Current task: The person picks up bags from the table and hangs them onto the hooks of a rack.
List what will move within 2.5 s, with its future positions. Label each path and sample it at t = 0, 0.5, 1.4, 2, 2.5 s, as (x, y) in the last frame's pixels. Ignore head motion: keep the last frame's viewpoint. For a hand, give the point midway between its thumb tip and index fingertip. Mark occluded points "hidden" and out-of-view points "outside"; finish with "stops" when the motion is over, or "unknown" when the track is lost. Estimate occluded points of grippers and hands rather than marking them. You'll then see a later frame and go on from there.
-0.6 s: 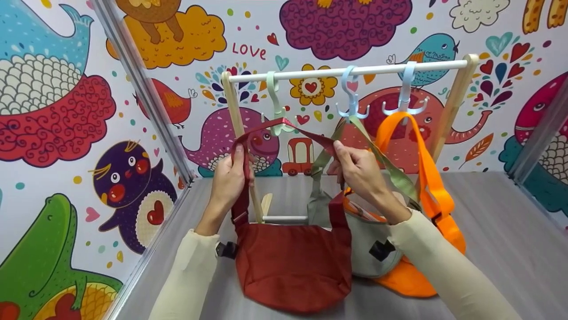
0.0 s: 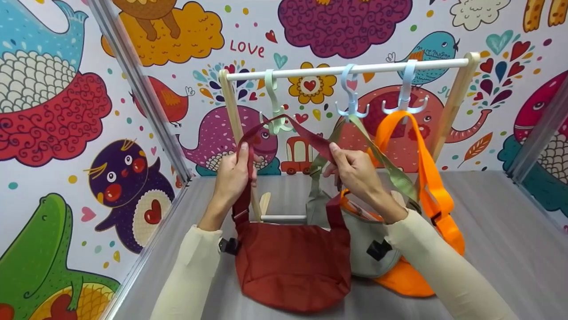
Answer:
dark red shoulder bag: (293, 261) (293, 263) (288, 271) stops
left hand: (253, 158) (255, 162) (263, 174) (266, 177) (268, 179)
right hand: (328, 164) (326, 167) (313, 177) (306, 177) (307, 180)

